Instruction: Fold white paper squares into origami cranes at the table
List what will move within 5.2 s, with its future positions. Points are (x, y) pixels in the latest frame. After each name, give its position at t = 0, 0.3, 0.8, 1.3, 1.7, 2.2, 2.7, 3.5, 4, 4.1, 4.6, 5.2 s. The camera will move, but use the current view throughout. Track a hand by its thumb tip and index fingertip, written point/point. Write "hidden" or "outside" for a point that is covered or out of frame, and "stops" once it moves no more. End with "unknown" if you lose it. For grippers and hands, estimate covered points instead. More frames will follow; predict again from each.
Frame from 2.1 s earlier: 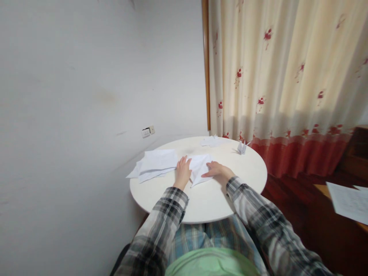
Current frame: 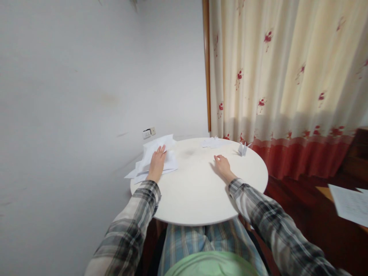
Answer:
creased white paper sheet: (155, 152) (152, 164) hidden hidden hidden hidden hidden hidden hidden hidden hidden hidden
stack of white paper sheets: (146, 169) (146, 169) (153, 167) (174, 167) (185, 168) (190, 171) (187, 165) (186, 166) (163, 163) (158, 165) (154, 168) (154, 169)
left hand: (161, 160)/(168, 152) (161, 170)/(166, 168) (167, 167)/(164, 166) (190, 171)/(189, 166) (186, 168)/(187, 164) (179, 169)/(182, 163) (187, 169)/(183, 168) (189, 175)/(187, 167) (170, 168)/(162, 167) (168, 166)/(161, 164) (173, 162)/(173, 160) (178, 164)/(181, 160)
right hand: (215, 156)/(216, 158) (215, 156)/(216, 158) (214, 156)/(216, 160) (200, 159)/(197, 155) (186, 169)/(185, 165) (207, 164)/(209, 160) (205, 157)/(204, 151) (203, 165)/(201, 163) (229, 154)/(227, 149) (233, 154)/(232, 148) (237, 154)/(235, 151) (237, 153)/(235, 151)

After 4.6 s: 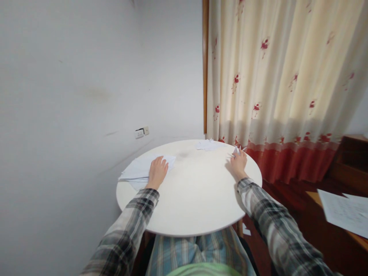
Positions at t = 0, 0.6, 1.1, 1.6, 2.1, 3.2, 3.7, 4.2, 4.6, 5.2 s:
white origami crane: (238, 152) (234, 152) (205, 156) (193, 156) (192, 158) (189, 149) (190, 149) (193, 151) (189, 151) (186, 151)
left hand: (167, 164)/(167, 162) (173, 167)/(177, 162) (191, 169)/(190, 159) (195, 167)/(195, 162) (192, 166)/(192, 167) (188, 161)/(189, 160) (189, 163)/(194, 162) (186, 165)/(195, 161) (186, 166)/(194, 160) (184, 168)/(192, 160)
right hand: (234, 157)/(233, 154) (234, 157)/(232, 154) (210, 162)/(205, 156) (202, 168)/(195, 161) (208, 164)/(201, 161) (191, 161)/(191, 163) (191, 162)/(191, 161) (192, 164)/(192, 162) (191, 163)/(192, 161) (189, 164)/(191, 160)

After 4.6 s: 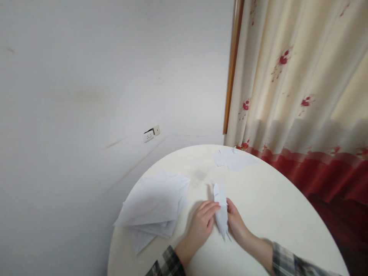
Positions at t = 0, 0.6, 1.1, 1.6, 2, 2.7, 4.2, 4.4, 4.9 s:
white origami crane: (221, 209) (217, 206) (217, 206) (217, 206) (217, 204) (217, 210) (214, 223) (214, 220) (218, 219)
left hand: (211, 216)/(224, 209) (208, 217)/(220, 204) (209, 213)/(219, 204) (207, 213)/(219, 204) (205, 211)/(216, 204) (218, 214)/(217, 201) (199, 199)/(200, 202) (201, 201)/(205, 202) (213, 210)/(213, 209)
right hand: (217, 210)/(219, 203) (214, 208)/(215, 198) (213, 207)/(214, 198) (214, 208)/(213, 198) (215, 207)/(215, 197) (214, 216)/(214, 207) (220, 232)/(221, 228) (219, 225)/(221, 221) (221, 222)/(223, 216)

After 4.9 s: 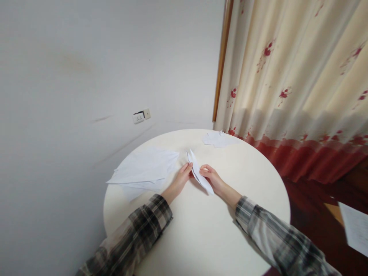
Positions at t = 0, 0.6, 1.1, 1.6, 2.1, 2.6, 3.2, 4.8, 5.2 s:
white origami crane: (197, 172) (198, 172) (195, 174) (195, 173) (198, 173) (204, 168) (205, 165) (213, 160) (210, 161)
left hand: (194, 164)/(194, 167) (196, 166)/(196, 169) (196, 168)/(195, 170) (198, 167)/(194, 170) (198, 167)/(191, 166) (203, 173)/(199, 174) (203, 172)/(200, 176) (202, 172)/(198, 174) (197, 169)/(195, 168)
right hand: (199, 173)/(202, 171) (199, 167)/(197, 170) (197, 172)/(196, 173) (198, 171)/(199, 175) (200, 170)/(205, 168) (206, 166)/(210, 166) (209, 165)/(212, 165) (212, 164)/(215, 162) (208, 164)/(211, 164)

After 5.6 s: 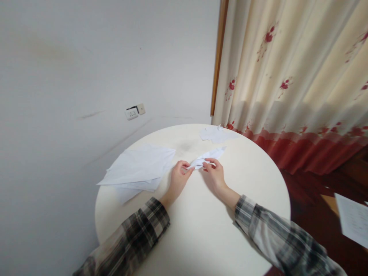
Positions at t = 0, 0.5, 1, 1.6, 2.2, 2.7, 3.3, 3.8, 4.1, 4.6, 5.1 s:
white origami crane: (205, 159) (204, 159) (203, 162) (196, 167) (195, 168) (195, 167) (195, 166) (194, 166) (195, 166) (193, 165) (196, 167)
left hand: (193, 168)/(189, 166) (190, 167)/(189, 166) (188, 165)/(190, 162) (194, 168)/(195, 162) (189, 165)/(192, 158) (188, 165)/(193, 162) (187, 164)/(191, 160) (192, 167)/(191, 160) (191, 167)/(192, 162) (191, 166)/(194, 162) (191, 163)/(198, 162)
right hand: (204, 162)/(206, 160) (203, 163)/(204, 160) (206, 163)/(207, 162) (199, 169)/(199, 166) (199, 170)/(198, 167) (198, 167)/(201, 169) (202, 167)/(205, 167) (198, 169)/(197, 161) (199, 168)/(198, 161) (205, 163)/(206, 162) (202, 165)/(204, 163)

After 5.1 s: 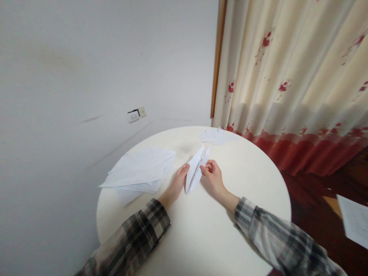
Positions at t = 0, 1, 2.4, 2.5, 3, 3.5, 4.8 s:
left hand: (191, 164)/(198, 164) (192, 168)/(189, 160) (192, 170)/(191, 169) (194, 171)/(191, 169) (196, 171)/(190, 167) (195, 169)/(190, 167) (190, 169)/(194, 164)
right hand: (202, 166)/(204, 165) (203, 167)/(203, 166) (205, 167)/(203, 164) (205, 168)/(200, 166) (200, 170)/(198, 163) stops

